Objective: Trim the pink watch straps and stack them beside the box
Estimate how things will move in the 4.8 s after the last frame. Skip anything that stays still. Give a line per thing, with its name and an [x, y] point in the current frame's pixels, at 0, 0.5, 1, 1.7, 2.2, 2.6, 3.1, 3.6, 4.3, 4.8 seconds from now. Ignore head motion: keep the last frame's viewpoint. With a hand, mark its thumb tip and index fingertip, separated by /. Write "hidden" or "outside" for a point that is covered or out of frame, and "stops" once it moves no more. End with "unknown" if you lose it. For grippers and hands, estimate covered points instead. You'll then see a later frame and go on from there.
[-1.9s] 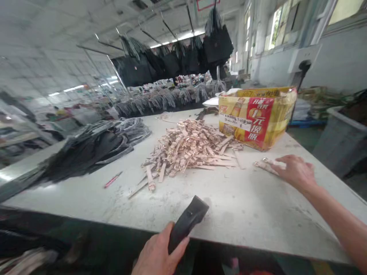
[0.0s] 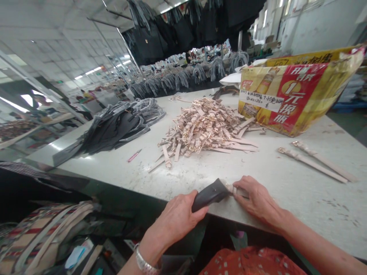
black electric trimmer: [209, 195] [211, 193] [216, 196] [219, 195] [221, 196] [206, 196] [218, 198] [219, 195] [220, 195] [218, 200]
pink watch strap: [241, 192] [240, 195] [246, 199] [247, 198] [247, 195] [239, 189] [240, 197] [249, 198] [243, 197] [243, 198]
left hand: [206, 209]/[199, 206] [207, 205]/[201, 203] [211, 209]/[204, 207] [215, 209]/[207, 209] [218, 211]/[209, 208] [203, 212]/[194, 212] [214, 213]/[205, 212] [217, 209]/[208, 208] [216, 209]/[208, 208] [213, 214]/[205, 209]
right hand: [238, 193]/[234, 191] [236, 195]/[236, 197] [241, 199]/[244, 203] [242, 198]/[243, 201] [248, 197]/[247, 201] [237, 195]/[232, 194] [240, 199]/[235, 196] [250, 202]/[246, 199] [241, 195]/[243, 199] [240, 190]/[241, 194]

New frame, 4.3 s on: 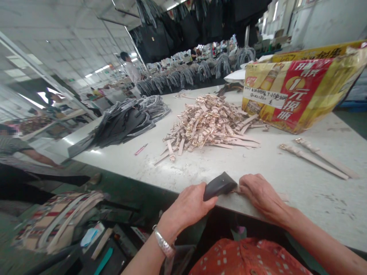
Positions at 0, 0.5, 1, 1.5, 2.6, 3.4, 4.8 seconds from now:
black electric trimmer: [220, 186] [218, 191] [226, 184] [222, 184] [223, 178] [220, 180] [218, 179]
pink watch strap: [242, 190] [243, 190] [249, 189] [247, 190] [253, 191] [253, 190] [245, 183]
left hand: [215, 198]/[208, 198] [212, 202]/[205, 199] [220, 194]/[214, 191] [216, 194]/[210, 191] [220, 190]/[211, 187] [217, 190]/[209, 188] [216, 188]/[210, 189]
right hand: [240, 187]/[242, 192] [240, 183]/[240, 187] [244, 179]/[245, 184] [246, 181]/[246, 184] [251, 195]/[248, 187] [253, 196]/[251, 188] [242, 183]/[243, 182]

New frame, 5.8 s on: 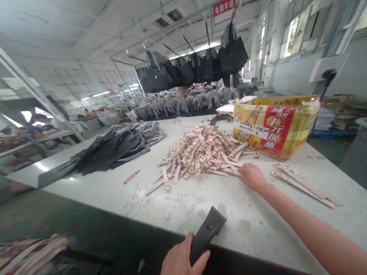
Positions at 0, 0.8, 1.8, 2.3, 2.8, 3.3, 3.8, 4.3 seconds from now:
black electric trimmer: [206, 233] [230, 220] [242, 210] [241, 206] [229, 222] [235, 221] [233, 216] [230, 215]
pink watch strap: [234, 172] [260, 216] [269, 216] [263, 211] [260, 221] stops
left hand: [202, 251]/[191, 237] [227, 237]/[217, 228] [241, 223]/[230, 218] [239, 218]/[227, 213] [226, 239]/[216, 235] [229, 235]/[221, 231] [228, 228]/[221, 224] [226, 227]/[219, 224]
right hand: [239, 175]/[240, 174] [264, 219]/[258, 214] [268, 217]/[258, 195] [266, 215]/[257, 202] [267, 226]/[261, 228] [256, 220]/[256, 227] [256, 216]/[255, 220] [252, 203]/[249, 205]

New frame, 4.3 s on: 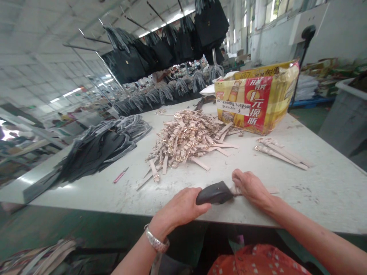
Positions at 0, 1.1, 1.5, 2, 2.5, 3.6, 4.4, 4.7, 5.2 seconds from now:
black electric trimmer: [214, 194] [232, 193] [223, 188] [232, 192] [222, 193] [192, 202] [198, 206] [206, 207] [206, 215]
pink watch strap: [241, 193] [251, 191] [247, 189] [251, 189] [246, 190] [281, 160] stops
pink watch strap: hidden [226, 145] [226, 145] [226, 145] [226, 145] [227, 145] [233, 188] [239, 199] [232, 200]
left hand: [210, 206]/[205, 203] [226, 204]/[219, 198] [218, 200]/[211, 197] [225, 202]/[218, 196] [217, 203]/[209, 199] [189, 215]/[185, 215] [195, 222]/[189, 221] [202, 223]/[195, 222] [201, 232]/[194, 227]
right hand: [236, 180]/[234, 182] [249, 184]/[237, 175] [251, 189]/[237, 177] [250, 189]/[237, 174] [249, 188]/[237, 177] [240, 149]/[237, 144] [252, 189]/[252, 193] [254, 194]/[246, 191] [233, 205]/[229, 204]

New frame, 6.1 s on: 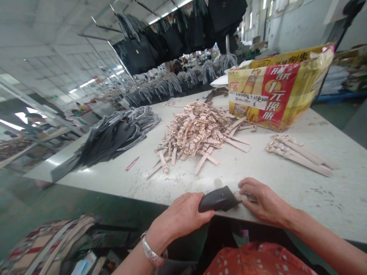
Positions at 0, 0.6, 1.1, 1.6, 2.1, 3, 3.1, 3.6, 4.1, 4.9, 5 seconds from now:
black electric trimmer: [218, 200] [219, 200] [215, 201] [217, 197] [213, 192] [230, 189] [220, 184] [212, 196] [217, 202] [223, 204] [226, 202]
pink watch strap: [248, 198] [244, 198] [242, 198] [246, 197] [251, 197] [255, 195] [246, 197] [247, 199] [254, 202] stops
left hand: [209, 212]/[205, 210] [212, 212]/[207, 209] [208, 213]/[204, 211] [211, 209]/[204, 207] [210, 204]/[203, 204] [223, 199]/[215, 196] [218, 197]/[209, 195] [208, 210]/[199, 210] [211, 215]/[204, 213] [216, 218]/[207, 214] [220, 217]/[211, 212]
right hand: [246, 200]/[241, 200] [242, 198]/[238, 201] [241, 195]/[242, 202] [242, 187]/[241, 192] [249, 191]/[253, 199] [251, 199]/[246, 195] [249, 196]/[246, 195] [251, 199]/[251, 205] [251, 204]/[248, 206] [255, 207]/[248, 198] [256, 208]/[247, 195]

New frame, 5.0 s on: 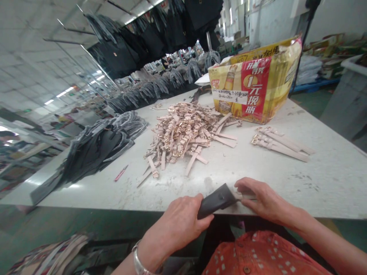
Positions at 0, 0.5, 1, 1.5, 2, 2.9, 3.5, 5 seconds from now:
black electric trimmer: [216, 201] [215, 193] [223, 190] [197, 194] [195, 200] [207, 198] [212, 189] [211, 187]
pink watch strap: [245, 197] [246, 196] [249, 193] [262, 147] [280, 150] stops
pink watch strap: [224, 141] [224, 141] [224, 141] [224, 141] [218, 140] [236, 185] [239, 185] [239, 184]
left hand: [210, 216]/[203, 213] [210, 208]/[203, 206] [217, 203]/[211, 201] [194, 207]/[189, 207] [191, 214]/[186, 213] [204, 213]/[197, 210] [206, 201]/[201, 200] [207, 201]/[200, 200]
right hand: [246, 202]/[237, 191] [247, 198]/[235, 182] [245, 198]/[234, 179] [265, 153]/[260, 147] [228, 145]/[229, 140] [241, 189]/[234, 184] [241, 188]/[235, 187] [236, 176]/[236, 180]

